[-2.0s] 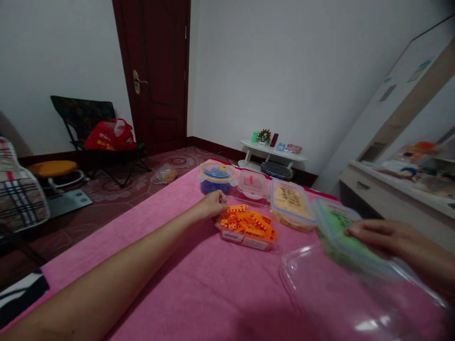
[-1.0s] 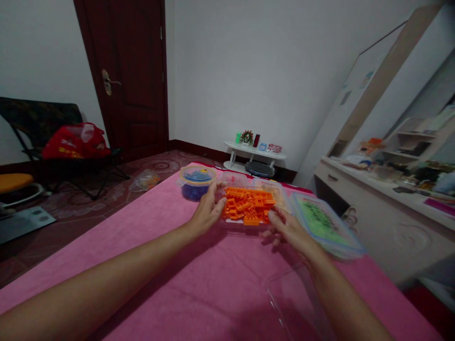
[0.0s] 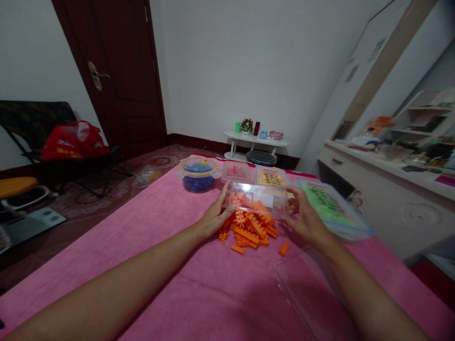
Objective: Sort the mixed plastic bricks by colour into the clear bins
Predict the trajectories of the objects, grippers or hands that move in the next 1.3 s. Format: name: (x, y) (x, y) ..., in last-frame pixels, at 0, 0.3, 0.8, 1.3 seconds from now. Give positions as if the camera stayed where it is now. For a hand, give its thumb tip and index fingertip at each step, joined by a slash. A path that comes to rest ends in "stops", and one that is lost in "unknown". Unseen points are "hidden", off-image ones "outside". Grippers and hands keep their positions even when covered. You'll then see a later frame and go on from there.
small clear plastic bin: (257, 202) (259, 202) (261, 200) (309, 182)
right hand: (278, 213)/(284, 189) (284, 208)/(292, 188) (287, 207)/(297, 190) (332, 191)/(344, 164)

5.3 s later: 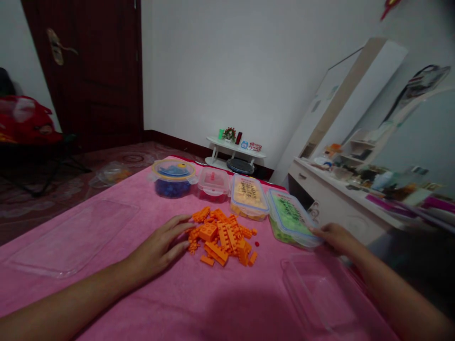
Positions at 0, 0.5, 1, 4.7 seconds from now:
large blue-rimmed lid: (291, 217) (291, 217) (286, 214) (45, 269)
left hand: (186, 241)/(198, 226) (184, 240)/(198, 226) (183, 240)/(198, 227) (76, 204)/(76, 201)

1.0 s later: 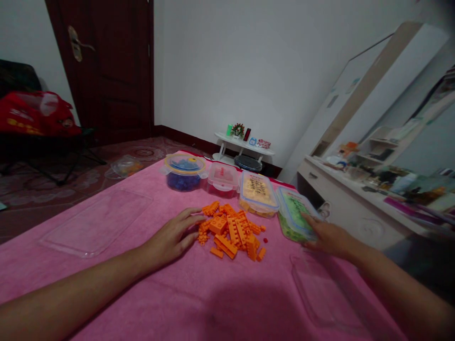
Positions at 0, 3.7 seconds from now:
large blue-rimmed lid: (299, 212) (73, 249)
left hand: (195, 232)/(209, 220) (98, 193)/(97, 190)

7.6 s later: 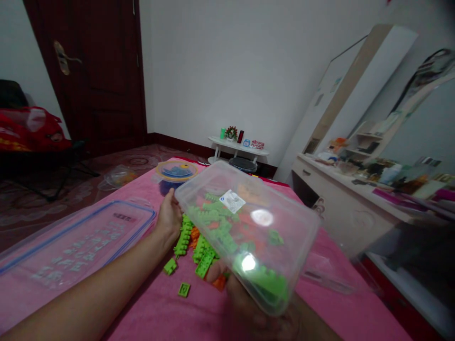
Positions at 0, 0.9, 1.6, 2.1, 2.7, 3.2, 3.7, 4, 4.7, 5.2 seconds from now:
large clear plastic bin: (245, 230) (215, 172) (282, 194) (299, 200) (286, 214) stops
medium blue-rimmed lid: (250, 192) (250, 192) (250, 192) (250, 192) (250, 192) (250, 192) (255, 185) (254, 178) (265, 168) (271, 172)
left hand: (177, 190)/(189, 187) (214, 200)/(209, 174) (218, 210)/(220, 179) (224, 224)/(226, 212) (224, 225)/(228, 216) (225, 225)/(227, 216) (224, 226)/(227, 216) (224, 226)/(228, 216) (220, 219)/(225, 209) (220, 221)/(227, 210)
right hand: (247, 265)/(212, 277) (258, 202)/(259, 191) unknown

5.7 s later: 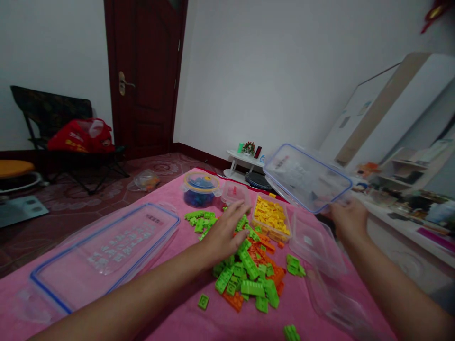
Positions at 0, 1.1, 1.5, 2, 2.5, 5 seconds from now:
medium blue-rimmed lid: (307, 178) (110, 235) (112, 247) (115, 247) stops
medium clear plastic bin: (272, 220) (272, 220) (272, 220) (272, 220) (271, 217) (263, 234)
yellow bricks: (272, 216) (272, 216) (272, 216) (272, 216) (271, 214) (251, 244)
left hand: (246, 229)/(253, 206) (110, 202)/(121, 189) (110, 215)/(117, 201) unknown
right hand: (326, 202)/(326, 192) (244, 254)/(236, 254) (240, 263)/(234, 267) (275, 234)/(273, 229) (277, 232)/(273, 227) (293, 265)/(287, 249)

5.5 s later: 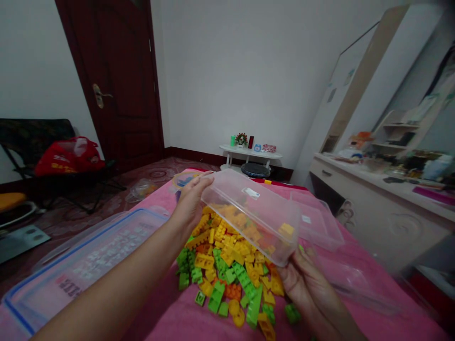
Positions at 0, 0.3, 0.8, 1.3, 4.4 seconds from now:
medium clear plastic bin: (249, 214) (238, 216) (251, 231) hidden (261, 195)
left hand: (214, 180)/(213, 173) (200, 181)/(196, 177) (206, 184)/(202, 180) (257, 243)/(258, 221) (263, 258)/(260, 230)
right hand: (287, 245)/(286, 237) (274, 248)/(265, 245) (287, 254)/(293, 216) unknown

